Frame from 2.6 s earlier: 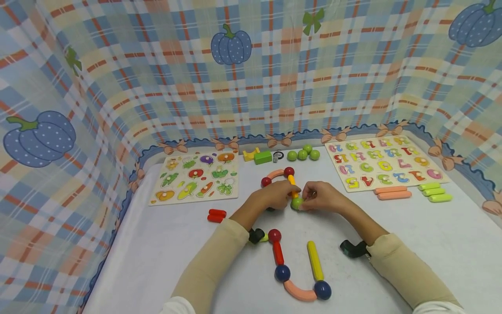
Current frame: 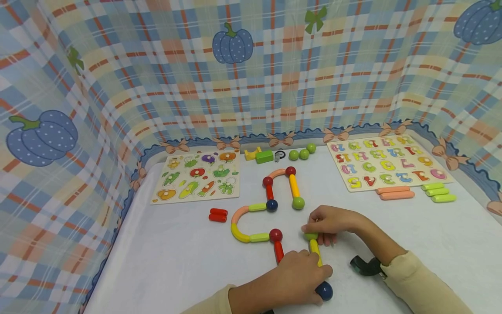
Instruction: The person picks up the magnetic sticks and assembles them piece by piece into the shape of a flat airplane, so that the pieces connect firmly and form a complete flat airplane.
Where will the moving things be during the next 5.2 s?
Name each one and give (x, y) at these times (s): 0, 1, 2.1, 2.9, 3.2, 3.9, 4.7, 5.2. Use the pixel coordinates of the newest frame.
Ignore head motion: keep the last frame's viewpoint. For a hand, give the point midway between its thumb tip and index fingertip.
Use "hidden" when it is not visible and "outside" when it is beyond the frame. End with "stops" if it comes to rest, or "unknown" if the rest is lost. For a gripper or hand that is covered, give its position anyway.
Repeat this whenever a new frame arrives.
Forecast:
short red magnetic stick: (219, 212) (221, 212) (288, 206) stops
short red magnetic stick: (217, 218) (217, 218) (217, 218) (217, 218) (221, 216) (228, 211) (293, 234) (294, 234)
left hand: (325, 291) (226, 207) (288, 207) (282, 205) (256, 205) (231, 216) (291, 235) (291, 235)
right hand: (310, 232) (305, 204) (296, 203) (297, 203) (300, 202) (309, 233) stops

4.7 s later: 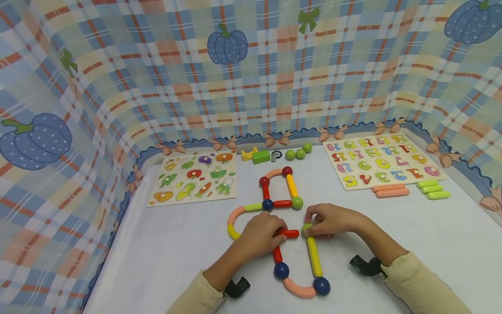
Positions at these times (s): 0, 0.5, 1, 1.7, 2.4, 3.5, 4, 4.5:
long pink magnetic stick: (389, 187) (389, 187) (388, 187) (386, 187) (325, 199) (317, 198) stops
long pink magnetic stick: (392, 193) (392, 193) (392, 193) (392, 193) (392, 193) (395, 202) (335, 221) (324, 227)
left hand: (288, 235) (288, 234) (295, 223) (305, 224) unknown
right hand: (307, 229) (305, 231) (356, 187) (379, 189) (316, 200) (380, 204) (327, 221) (317, 227)

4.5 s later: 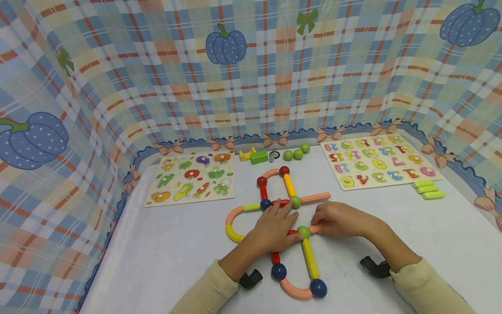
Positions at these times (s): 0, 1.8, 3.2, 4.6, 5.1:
long pink magnetic stick: (322, 227) (324, 225) (325, 223) (325, 219) (328, 217)
green magnetic ball: (288, 155) (335, 194) (339, 210) stops
short lime magnetic stick: (424, 184) (424, 184) (424, 184) (424, 184) (406, 184)
right hand: (315, 227) (328, 198) (331, 207) (340, 182) (415, 183)

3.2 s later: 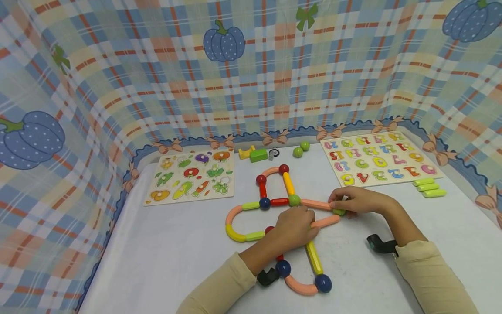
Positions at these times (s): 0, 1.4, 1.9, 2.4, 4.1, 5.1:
short lime magnetic stick: (424, 181) (424, 181) (406, 182) (390, 182) (344, 198) (344, 198)
short lime magnetic stick: (428, 187) (428, 187) hidden hidden hidden (356, 209)
left hand: (317, 226) (322, 225) (328, 227) (327, 227) unknown
right hand: (331, 206) (340, 181) (415, 181) (377, 187) (415, 188) (352, 208)

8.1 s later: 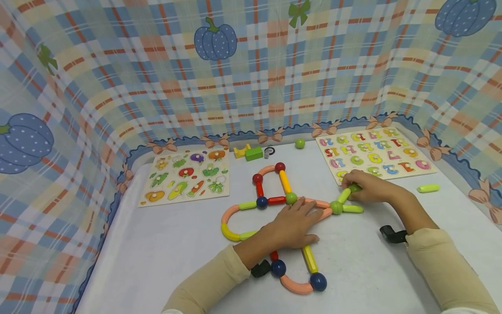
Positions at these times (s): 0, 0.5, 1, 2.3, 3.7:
green magnetic ball: (300, 144) (300, 144) (300, 144) (368, 207) (371, 211)
short lime magnetic stick: (428, 188) (428, 188) (428, 188) (428, 188) (407, 187)
right hand: (346, 194) (350, 193) (311, 150) (358, 214) (401, 189)

